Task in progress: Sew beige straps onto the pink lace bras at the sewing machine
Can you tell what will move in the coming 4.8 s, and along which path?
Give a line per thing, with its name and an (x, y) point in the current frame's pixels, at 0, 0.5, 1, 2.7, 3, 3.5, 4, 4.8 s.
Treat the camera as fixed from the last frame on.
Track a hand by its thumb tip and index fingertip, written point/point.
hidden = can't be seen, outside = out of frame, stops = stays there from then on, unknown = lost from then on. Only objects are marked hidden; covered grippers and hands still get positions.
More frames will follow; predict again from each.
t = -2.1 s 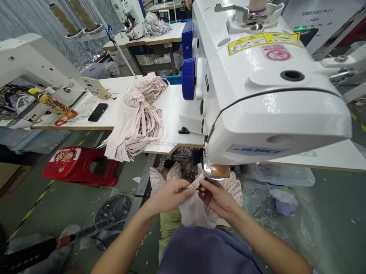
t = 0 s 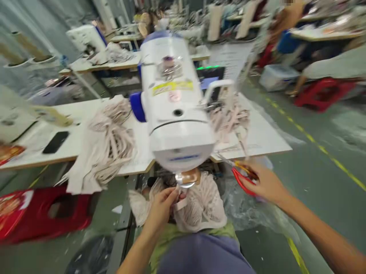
pink lace bra: (194, 204) (182, 210) (180, 210) (204, 213) (195, 195) (191, 190) (194, 191) (196, 185)
red and yellow scissors: (240, 172) (200, 209) (204, 212) (222, 139) stops
left hand: (179, 193)/(181, 196) (183, 196)/(186, 200) (179, 190)/(178, 203) (195, 194)/(196, 206) (186, 188)/(188, 184) (182, 181)/(182, 178) stops
right hand: (235, 175)/(231, 165) (202, 209)/(196, 198) (205, 218)/(198, 204) (202, 189)/(198, 192) (193, 169)/(196, 170) (189, 159)/(189, 162) (186, 158)/(185, 160) (189, 158)/(188, 160)

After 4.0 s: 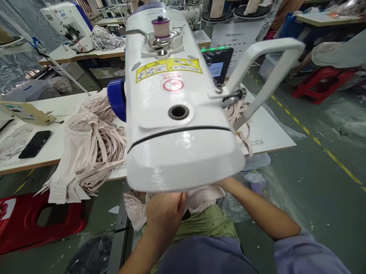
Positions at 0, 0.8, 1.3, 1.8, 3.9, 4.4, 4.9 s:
pink lace bra: (197, 199) (199, 192) (205, 192) (196, 204) hidden hidden (232, 259)
left hand: (182, 191)/(182, 185) (183, 191)/(182, 186) (185, 194)/(186, 188) (181, 209)/(183, 200) unknown
right hand: (186, 160)/(185, 162) (190, 161)/(188, 162) (195, 159)/(194, 162) (205, 191)/(202, 191) (257, 150)/(260, 156) (284, 117)/(279, 123) (238, 201)/(220, 199)

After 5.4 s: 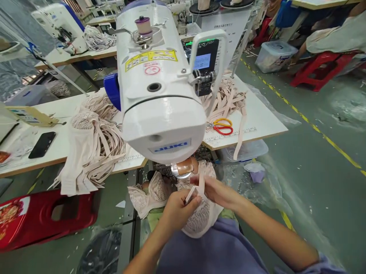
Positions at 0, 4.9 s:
pink lace bra: (197, 209) (195, 175)
left hand: (202, 197)/(192, 207) (196, 181)/(188, 166)

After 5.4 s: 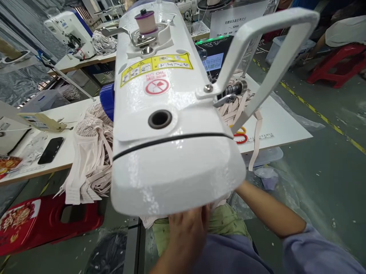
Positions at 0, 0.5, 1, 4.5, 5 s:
pink lace bra: (214, 204) (219, 198) (197, 203) hidden hidden
left hand: (203, 199)/(200, 180) (197, 201)/(193, 183) (171, 187)/(176, 189) unknown

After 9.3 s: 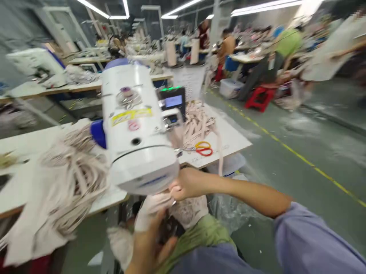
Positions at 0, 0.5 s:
pink lace bra: (174, 207) (167, 208)
left hand: (170, 233)/(165, 209) (166, 217)/(171, 200)

